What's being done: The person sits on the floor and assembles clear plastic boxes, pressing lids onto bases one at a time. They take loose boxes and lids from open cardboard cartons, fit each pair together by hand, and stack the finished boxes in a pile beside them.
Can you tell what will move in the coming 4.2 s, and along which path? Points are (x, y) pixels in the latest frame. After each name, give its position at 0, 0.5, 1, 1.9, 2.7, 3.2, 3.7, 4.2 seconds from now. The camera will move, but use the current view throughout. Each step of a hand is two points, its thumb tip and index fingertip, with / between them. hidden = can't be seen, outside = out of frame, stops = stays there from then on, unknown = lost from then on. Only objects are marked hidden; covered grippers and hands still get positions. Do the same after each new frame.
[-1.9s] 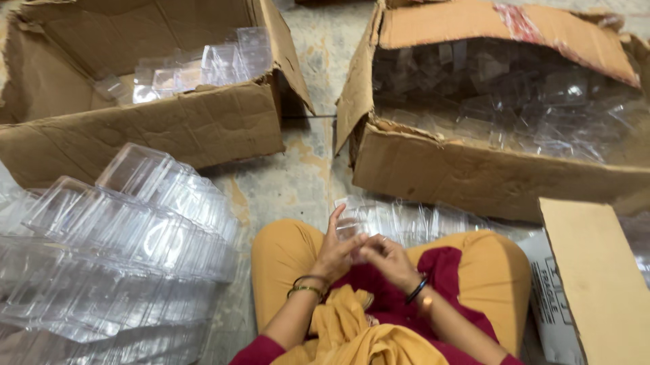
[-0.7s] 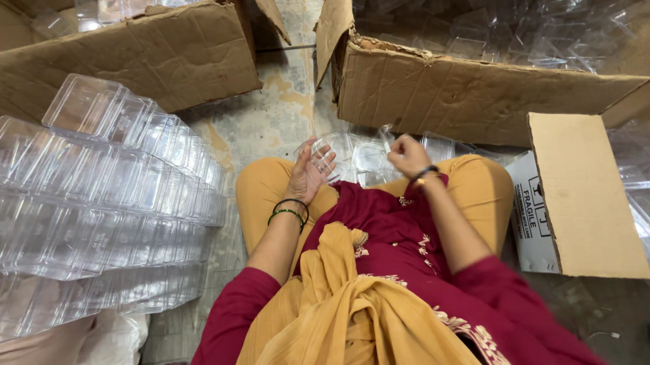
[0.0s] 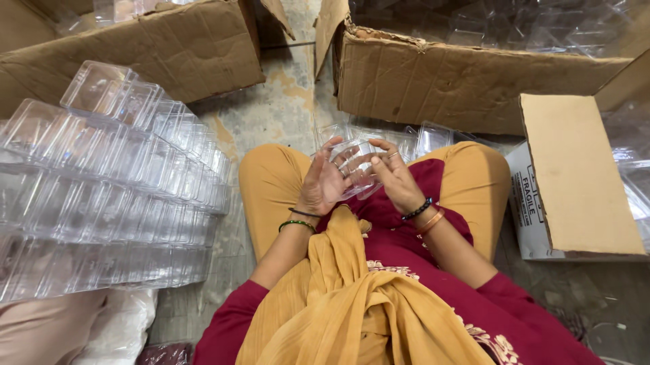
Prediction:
clear plastic box base: (342, 166) (333, 170) (329, 176) (327, 186) (307, 179) (239, 257) (118, 293) (128, 279)
clear plastic box lid: (364, 167) (354, 173) (340, 178) (338, 187) (313, 175) (243, 251) (119, 288) (129, 273)
left hand: (317, 156)/(338, 141) (313, 171)/(329, 136) (335, 180)/(329, 143) (343, 209)/(319, 147) (327, 184)/(307, 167) (237, 278)/(219, 262) (122, 279)/(137, 284) (121, 278)/(135, 284)
right hand: (375, 162)/(372, 144) (350, 192)/(357, 147) (341, 194)/(349, 151) (350, 214)/(344, 162) (331, 199)/(329, 162) (295, 233)/(278, 208) (335, 190)/(328, 178) (364, 171)/(366, 170)

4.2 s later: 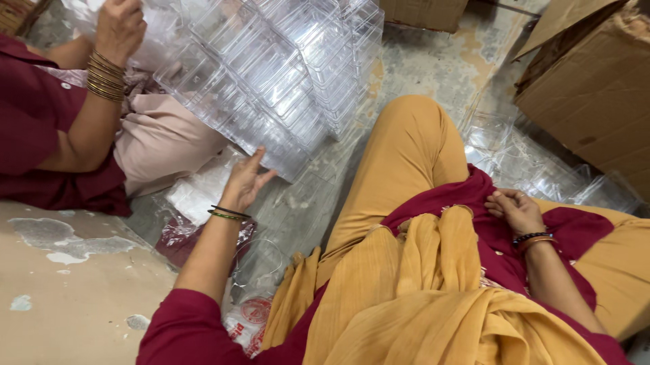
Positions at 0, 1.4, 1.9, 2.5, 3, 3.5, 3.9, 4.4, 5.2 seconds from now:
white string: hidden hidden hidden (520, 152) (516, 146) (435, 17) stops
clear plastic box base: hidden hidden hidden (479, 132) (479, 132) (479, 132) (476, 132) (461, 144) (483, 159)
clear plastic box lid: hidden hidden hidden hidden (532, 154) (516, 162) (539, 178) (496, 152) (507, 180)
left hand: (259, 149)/(261, 158) (282, 171)/(246, 151) (271, 165)/(255, 147) (395, 176)/(392, 161) (517, 153)/(528, 143) (484, 94)/(461, 91) (484, 114)/(472, 110) (468, 162)/(468, 130) (466, 155)/(499, 112)
right hand: (495, 189)/(494, 189) (491, 189)/(492, 189) (484, 188)/(482, 187) (514, 149)/(520, 146) (537, 145)/(530, 145) (495, 175)/(518, 151) (527, 171)/(533, 172) (480, 170)/(502, 148) (487, 199)/(527, 159)

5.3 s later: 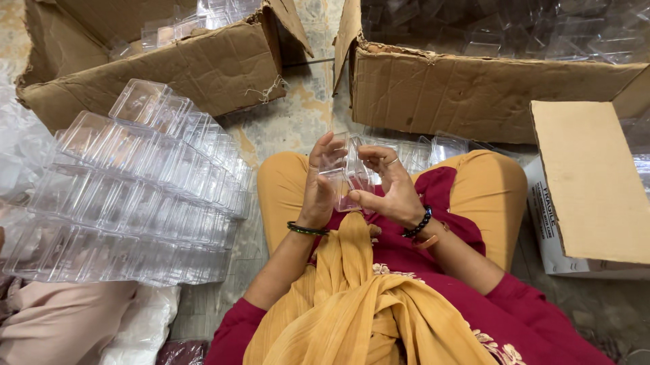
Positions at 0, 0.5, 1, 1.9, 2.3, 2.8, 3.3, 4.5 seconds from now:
clear plastic box base: (337, 169) (339, 172) (334, 175) (322, 174) (325, 174) (337, 168) (144, 290) hidden
clear plastic box lid: (359, 174) (351, 176) (341, 177) (329, 175) (331, 176) (338, 168) (147, 285) hidden
left hand: (321, 183)/(329, 135) (348, 183)/(334, 138) (326, 171)/(327, 143) (319, 161)/(310, 143) (300, 158)/(318, 158) (297, 151)/(315, 155) (129, 288)/(133, 283) (330, 186)/(331, 172)
right hand: (354, 196)/(363, 152) (355, 196)/(364, 155) (350, 221)/(347, 166) (352, 193)/(343, 165) (340, 204)/(345, 157) (345, 194)/(346, 161) (333, 203)/(325, 178) (390, 152)/(396, 149)

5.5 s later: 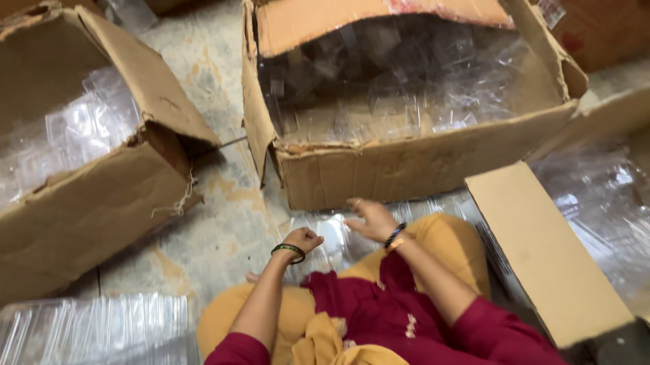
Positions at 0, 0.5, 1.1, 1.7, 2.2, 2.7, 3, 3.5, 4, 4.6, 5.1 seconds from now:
clear plastic box half: hidden (338, 151) (346, 164) (350, 214) (360, 265) stops
clear plastic box half: hidden (314, 111) (314, 111) (314, 111) (332, 149) (345, 175) (344, 179) (332, 142) (317, 173) (336, 109) (333, 298)
clear plastic box half: hidden (295, 150) (295, 150) (295, 150) (295, 150) (295, 150) (295, 150) (295, 150) (300, 159) (321, 129) (334, 254)
left hand: (326, 239)/(316, 240) (314, 223)/(306, 229) (318, 237)/(310, 242) (316, 224)/(314, 236) (335, 246)/(337, 250) (337, 261)/(337, 261) (336, 262)/(333, 259) (338, 260)/(333, 257) (345, 257)/(337, 253) (341, 246)/(341, 246) (334, 245)/(336, 249)
right hand: (344, 222)/(349, 198) (331, 122)/(342, 108) (352, 141)/(348, 129) (357, 201)/(350, 193) (334, 132)/(344, 126) (350, 170)/(351, 163) (351, 168)/(350, 161) (336, 141)/(325, 127) (314, 187)/(310, 169) (356, 150)/(361, 130) (353, 242)/(338, 204)

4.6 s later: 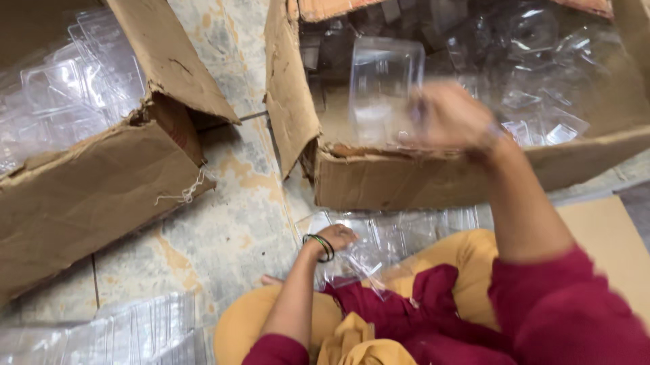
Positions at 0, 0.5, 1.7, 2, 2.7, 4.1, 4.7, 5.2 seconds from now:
clear plastic box half: (386, 86) (353, 292) stops
clear plastic box half: (378, 114) (376, 265) hidden hidden hidden hidden hidden hidden
clear plastic box lid: hidden hidden (380, 144) (360, 155) (354, 145) (397, 146) (386, 156) (449, 189)
clear plastic box half: hidden hidden (335, 180) (335, 180) (331, 180) (358, 161) (383, 161) (438, 185)
left hand: (359, 237)/(356, 235) (353, 236)/(353, 239) (359, 259)/(352, 255) (360, 261)/(352, 256) (362, 260)/(352, 256) (374, 250)/(362, 243) (373, 247)/(360, 241) (353, 229)/(350, 230)
right hand: (406, 140)/(415, 116) (400, 254)/(385, 206) (386, 127)/(378, 125) (370, 147)/(355, 140) (349, 193)/(353, 182) (388, 124)/(382, 121) (378, 142)/(371, 134) (466, 174)/(466, 166)

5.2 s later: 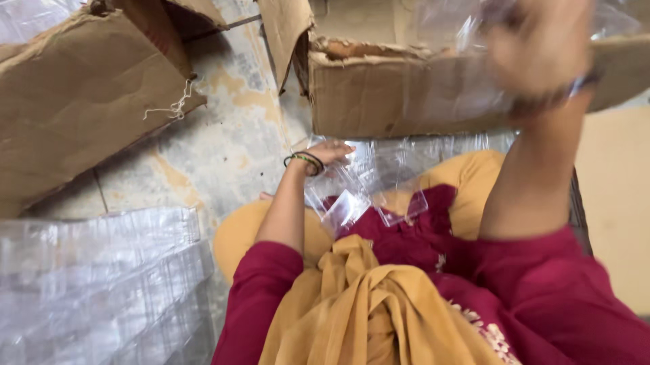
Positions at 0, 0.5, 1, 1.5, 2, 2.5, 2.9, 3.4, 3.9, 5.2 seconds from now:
clear plastic box lid: (452, 86) (383, 261) (383, 261) (383, 261) (383, 261) hidden hidden hidden hidden hidden
clear plastic box half: (442, 89) (351, 247) hidden hidden hidden hidden hidden hidden hidden hidden
clear plastic box base: hidden (324, 149) (313, 150) (281, 178) (381, 320) (328, 242) (350, 283) (352, 278) (361, 272) (217, 336)
clear plastic box lid: hidden hidden (419, 141) (439, 175) (437, 183) (379, 258) (386, 293) (380, 291) (387, 291) (219, 335)
left hand: (353, 149)/(350, 152) (335, 135)/(332, 146) (330, 160)/(311, 160) (274, 162)/(261, 165) outside/(387, 308) (285, 289)/(300, 213) (347, 342)/(333, 242) (361, 304)/(343, 234) (386, 317)/(339, 247) (217, 341)/(221, 331)
right hand: (475, 70)/(475, 60) (409, 157)/(408, 148) (418, 155)/(412, 133) (458, 171)/(461, 144) (429, 196)/(456, 164) (386, 281)/(392, 226) (378, 319)/(383, 270) (385, 330)/(382, 275) (394, 306)/(381, 256) (370, 267)/(366, 244)

